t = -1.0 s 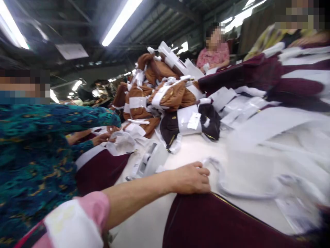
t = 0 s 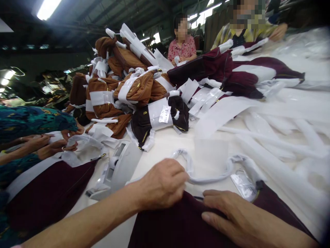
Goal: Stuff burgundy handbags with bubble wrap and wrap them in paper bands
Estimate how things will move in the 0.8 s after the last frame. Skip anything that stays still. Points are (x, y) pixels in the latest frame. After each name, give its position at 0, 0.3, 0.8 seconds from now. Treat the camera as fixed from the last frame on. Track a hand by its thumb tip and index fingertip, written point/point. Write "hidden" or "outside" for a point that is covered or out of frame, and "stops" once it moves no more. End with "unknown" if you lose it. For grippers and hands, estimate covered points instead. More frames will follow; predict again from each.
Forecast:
burgundy handbag: (193, 226) (219, 235) (225, 242)
left hand: (182, 184)/(182, 180) (209, 232)/(193, 213) outside/(180, 236)
right hand: (207, 210)/(210, 220) (219, 213)/(211, 221) (214, 209)/(227, 218)

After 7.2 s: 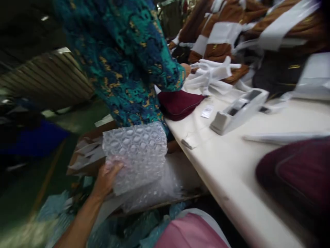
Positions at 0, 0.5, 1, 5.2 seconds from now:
clear bubble wrap sheet: (137, 156) (172, 146) (233, 74) hidden
left hand: (124, 165)/(123, 162) (138, 147)/(134, 136) (226, 119)/(201, 96) outside

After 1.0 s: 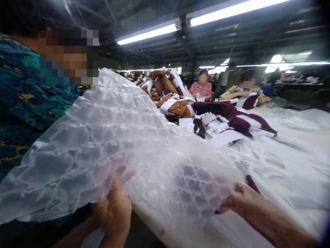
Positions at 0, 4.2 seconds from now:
clear bubble wrap sheet: (124, 155) (231, 148)
left hand: (124, 176)/(113, 164) (216, 152)/(217, 151)
right hand: (228, 187)/(217, 181) (278, 155)/(269, 154)

